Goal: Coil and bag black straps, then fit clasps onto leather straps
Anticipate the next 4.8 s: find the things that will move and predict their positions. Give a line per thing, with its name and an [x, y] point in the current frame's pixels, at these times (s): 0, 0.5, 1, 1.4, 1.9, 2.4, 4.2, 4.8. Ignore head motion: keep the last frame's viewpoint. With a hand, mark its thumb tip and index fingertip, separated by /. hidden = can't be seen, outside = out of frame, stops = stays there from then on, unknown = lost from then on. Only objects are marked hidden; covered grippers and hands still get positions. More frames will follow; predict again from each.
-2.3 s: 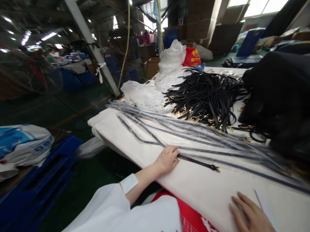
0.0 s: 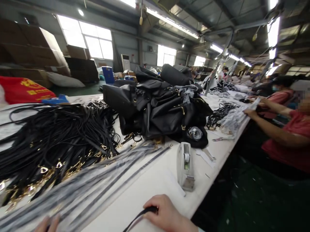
short black strap with gold buckle and clasp: [141, 214] [140, 214] [139, 220] [115, 225] outside outside outside outside
bundle of straps in clear plastic sleeves: hidden [78, 182] outside stops
small bunch of long black straps with gold clasps: hidden hidden hidden hidden hidden [102, 140] [96, 193] [63, 200]
right hand: [144, 220]/[141, 212] [146, 219]/[141, 211] [145, 217]/[141, 205] [131, 212]/[131, 207] [106, 176]/[108, 175] [106, 149]/[109, 146] [164, 141]/[165, 140] [169, 153]/[169, 147]

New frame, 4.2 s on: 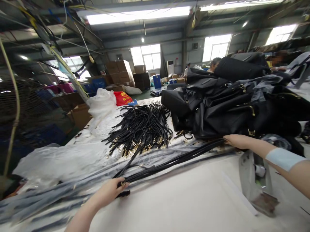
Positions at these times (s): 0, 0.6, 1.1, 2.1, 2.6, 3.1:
short black strap with gold buckle and clasp: [123, 193] [147, 202] [163, 207] [163, 205] [164, 212] [139, 207]
small bunch of long black straps with gold clasps: [162, 166] [151, 161] stops
long black leather strap with gold clasp: hidden hidden hidden [201, 193] [209, 196] [221, 188]
grey tape dispenser: [256, 179] [256, 179] [252, 176] [235, 163] stops
left hand: [130, 182]/[127, 187] [169, 190]/[172, 190] [195, 206]/[196, 212] [191, 199]/[193, 186] [187, 210]/[188, 211] [153, 198]/[152, 206]
right hand: [221, 142]/[222, 141] [230, 156]/[228, 150] [252, 185]/[258, 167] [210, 194]/[217, 207] [227, 188]/[239, 197] [295, 150]/[307, 160]

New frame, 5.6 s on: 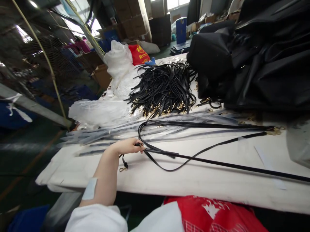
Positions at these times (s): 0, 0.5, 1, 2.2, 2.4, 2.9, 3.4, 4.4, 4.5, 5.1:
short black strap with gold buckle and clasp: [126, 153] [130, 154] [179, 167] [167, 144] [160, 140] [178, 135] [171, 129] [190, 139] [194, 143] [186, 150]
long black leather strap with gold clasp: [223, 164] [227, 162] [243, 151] [212, 126] [209, 129] [211, 146] [196, 135] [199, 148] [201, 142] [223, 139]
left hand: [146, 151]/[143, 153] [152, 152]/[150, 154] [210, 156]/[208, 162] [183, 123]/[190, 132] [180, 130]/[182, 133] [186, 135]/[193, 132] [169, 111]/[178, 128] [205, 139]/[200, 145] [207, 145]/[201, 149] [204, 143]/[206, 150]

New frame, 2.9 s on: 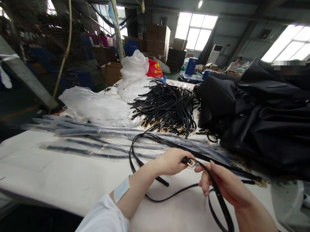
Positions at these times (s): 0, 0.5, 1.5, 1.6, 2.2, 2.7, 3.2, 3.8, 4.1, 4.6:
short black strap with gold buckle and clasp: [179, 162] [178, 154] [193, 171] [196, 177] [187, 184] [186, 180] [185, 180] [184, 178] [185, 178] [186, 181]
long black leather strap with gold clasp: [216, 187] [204, 169] [202, 186] [205, 179] [231, 183] [226, 177] [224, 177] [231, 177] [223, 174] [216, 170]
left hand: [189, 164]/[196, 164] [182, 135]/[184, 155] [212, 177]/[202, 182] [211, 184]/[202, 186] [210, 181]/[209, 189] [206, 178]/[206, 184] [203, 174]/[202, 186] [202, 171]/[204, 182] [203, 173]/[204, 183] [209, 180]/[202, 183]
right hand: [207, 161]/[196, 173] [209, 168]/[201, 172] [210, 167]/[199, 155] [208, 172]/[195, 157] [263, 179]/[230, 167] [216, 172]/[214, 178] [215, 172]/[207, 175] [240, 174]/[228, 172] [213, 174]/[212, 172] [208, 170]/[205, 172]

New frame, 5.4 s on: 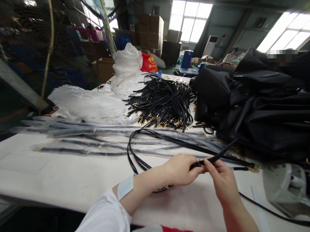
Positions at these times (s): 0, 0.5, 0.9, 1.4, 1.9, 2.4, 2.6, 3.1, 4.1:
short black strap with gold buckle and clasp: [184, 173] [183, 170] [183, 170] [183, 170] [183, 171] [183, 170] [183, 171] [182, 167] [190, 165]
long black leather strap with gold clasp: [212, 160] [217, 161] [217, 162] [219, 161] [218, 161] [217, 163] [217, 162] [223, 164] [221, 171]
left hand: [204, 170]/[198, 173] [201, 166]/[197, 172] [199, 164]/[198, 171] [200, 168]/[199, 176] [200, 166]/[198, 174] [198, 163]/[196, 172] [198, 164]/[196, 172] [199, 164]/[191, 169] [199, 164]/[193, 168]
right hand: [204, 160]/[203, 161] [214, 161]/[211, 164] [212, 162]/[210, 161] [217, 161]/[211, 161] [215, 163]/[213, 166] [209, 167]/[207, 167] [208, 167]/[206, 170] [217, 166]/[215, 166] [207, 172]/[205, 167]

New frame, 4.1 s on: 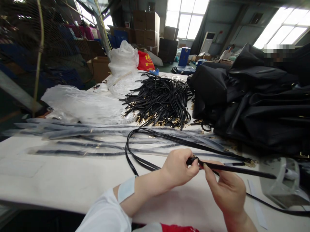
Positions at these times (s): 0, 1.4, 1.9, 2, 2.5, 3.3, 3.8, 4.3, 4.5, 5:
short black strap with gold buckle and clasp: [188, 162] [195, 170] [198, 173] [197, 173] [190, 162] [201, 159] [205, 170] [206, 169] [203, 172] [204, 172]
long black leather strap with gold clasp: [218, 167] [216, 171] [216, 176] [215, 175] [216, 176] [208, 189] [205, 220] [202, 209] [200, 211] [199, 209]
left hand: [196, 161]/[190, 166] [212, 179]/[203, 172] [214, 183]/[205, 176] [215, 185]/[206, 177] [208, 174]/[200, 164] [182, 140]/[190, 142] [200, 182]/[198, 169] [195, 177]/[192, 171] [200, 179]/[196, 171] [204, 180]/[201, 172]
right hand: [204, 168]/[202, 164] [213, 153]/[222, 171] [208, 156]/[218, 173] [206, 157]/[216, 174] [211, 162]/[214, 171] [212, 170]/[217, 169] [212, 163]/[202, 166] [214, 168]/[218, 181] [209, 171]/[210, 183] [209, 170]/[214, 184]

